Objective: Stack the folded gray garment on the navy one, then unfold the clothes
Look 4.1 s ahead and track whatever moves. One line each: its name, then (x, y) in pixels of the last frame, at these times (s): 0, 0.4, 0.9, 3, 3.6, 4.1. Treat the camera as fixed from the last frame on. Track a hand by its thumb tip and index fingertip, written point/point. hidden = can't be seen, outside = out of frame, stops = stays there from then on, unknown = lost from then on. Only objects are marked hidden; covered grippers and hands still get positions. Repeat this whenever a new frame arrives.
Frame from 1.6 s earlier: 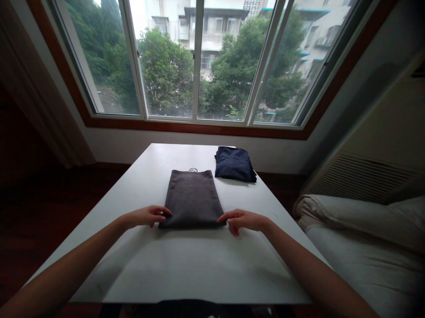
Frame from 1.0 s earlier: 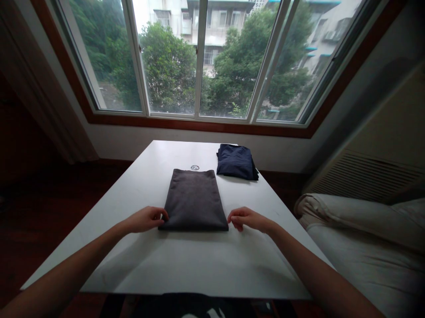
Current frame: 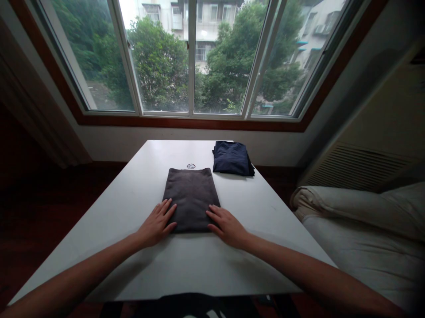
gray pants: (191, 200) (191, 200) (191, 200) (238, 146) (234, 157) (234, 157)
left hand: (176, 222)/(178, 205) (188, 191)/(189, 181) (177, 182)/(175, 175) (223, 154)/(224, 154) (199, 178)/(201, 175) (187, 188)/(184, 179)
right hand: (208, 225)/(205, 213) (192, 190)/(191, 182) (203, 183)/(206, 176) (260, 160)/(258, 160) (216, 173)/(214, 174) (198, 188)/(199, 179)

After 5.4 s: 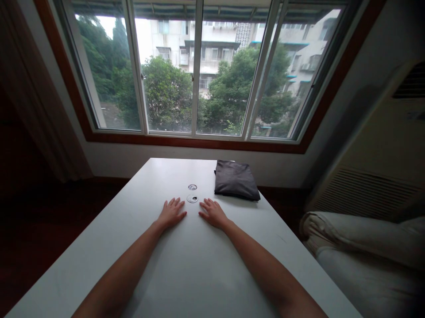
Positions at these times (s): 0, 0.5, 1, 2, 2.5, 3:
right hand: (199, 214)/(200, 203) (200, 213)/(200, 203) (200, 213)/(200, 204) (200, 213)/(200, 203) (210, 200)/(210, 191) (232, 189)/(228, 187)

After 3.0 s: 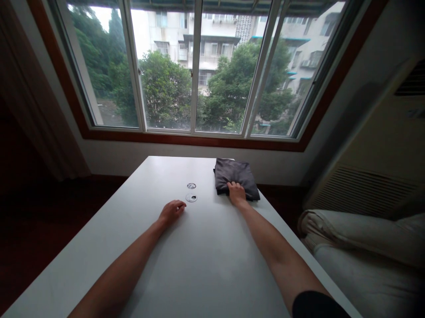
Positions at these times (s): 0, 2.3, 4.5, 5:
gray pants: (236, 178) (212, 211) (136, 275) (136, 275)
navy pants: hidden (219, 175) (197, 235) (198, 229)
left hand: (183, 207)/(187, 208) (188, 232)/(194, 227) (176, 257)/(185, 238) (158, 268)/(163, 267)
right hand: (232, 189)/(228, 187) (231, 176)/(240, 175) (200, 189)/(199, 191) (219, 181)/(222, 181)

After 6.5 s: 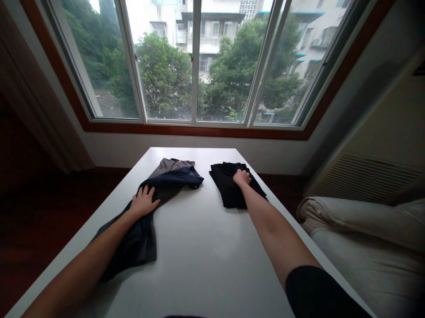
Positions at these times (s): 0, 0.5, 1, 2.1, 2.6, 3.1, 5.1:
navy pants: (147, 196) (145, 196) (150, 201) (168, 161) stops
black pants: (234, 185) (235, 184) (235, 183) (222, 228) (145, 198) (153, 202) hidden
black pants: hidden hidden hidden (244, 200) (244, 200) (227, 188) (152, 205)
left hand: (159, 199)/(153, 187) (182, 198)/(185, 195) (181, 174)/(180, 172) (195, 296)/(209, 287) (96, 212)/(112, 200) (153, 227)/(162, 217) unknown
right hand: (237, 173)/(238, 172) (237, 175)/(237, 175) (243, 166)/(241, 167) unknown

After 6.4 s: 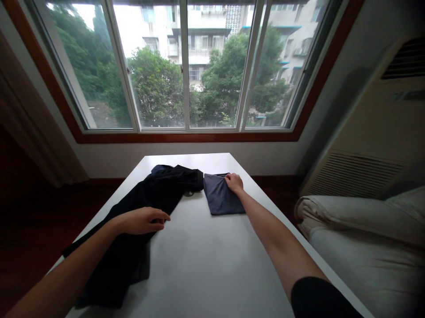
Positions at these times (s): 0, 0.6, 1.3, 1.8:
blue-gray pants: (223, 195) (201, 247) (192, 225) (142, 215)
left hand: (165, 226)/(172, 222) (189, 239)/(192, 215) (160, 253)/(174, 257) unknown
right hand: (227, 177)/(226, 179) (217, 202)/(213, 204) (216, 184)/(217, 187) (192, 174)/(190, 171)

